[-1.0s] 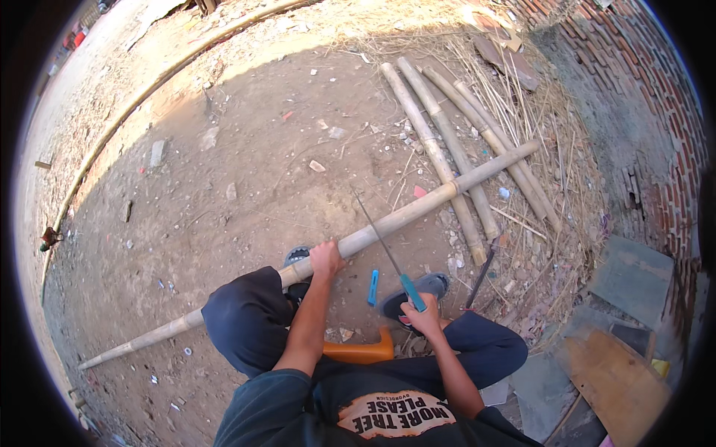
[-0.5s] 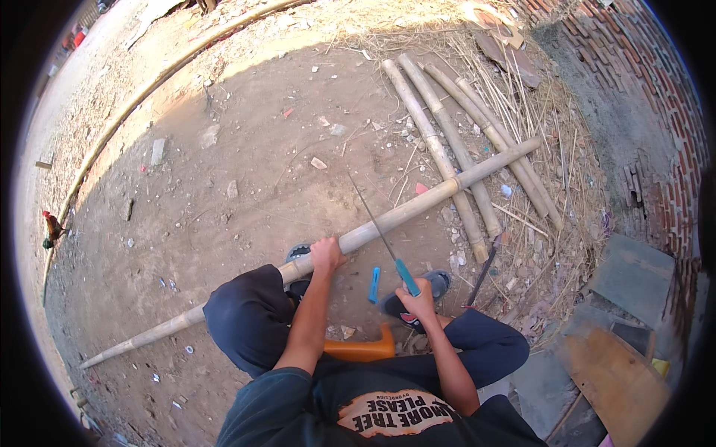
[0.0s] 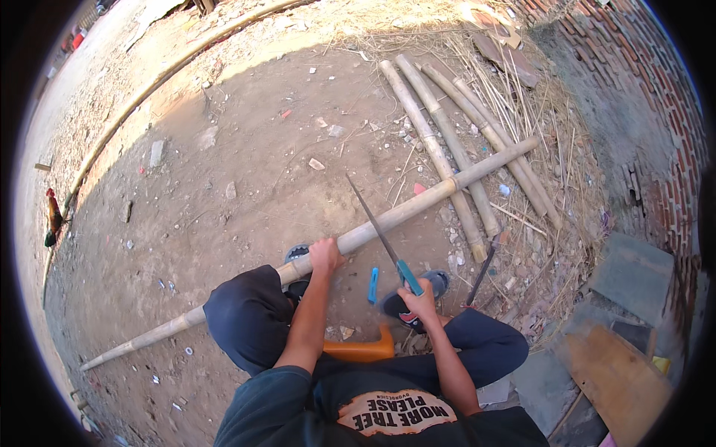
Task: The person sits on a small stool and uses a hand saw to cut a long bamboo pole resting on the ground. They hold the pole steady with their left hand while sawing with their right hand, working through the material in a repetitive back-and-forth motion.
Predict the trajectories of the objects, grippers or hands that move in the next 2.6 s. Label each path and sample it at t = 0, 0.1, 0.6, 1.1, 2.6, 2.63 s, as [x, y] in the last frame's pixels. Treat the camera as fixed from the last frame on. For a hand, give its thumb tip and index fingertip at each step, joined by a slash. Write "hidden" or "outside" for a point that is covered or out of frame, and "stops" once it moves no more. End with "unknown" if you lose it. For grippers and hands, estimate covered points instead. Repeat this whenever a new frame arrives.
hand saw with teal handle: [383, 238] [384, 239] [383, 242] [392, 260] [391, 254] [395, 260]
right hand: [404, 294]/[413, 301] [402, 294]/[412, 300] [407, 297]/[417, 303] [410, 311]/[421, 317] [413, 310]/[422, 316] [420, 318]/[428, 324]

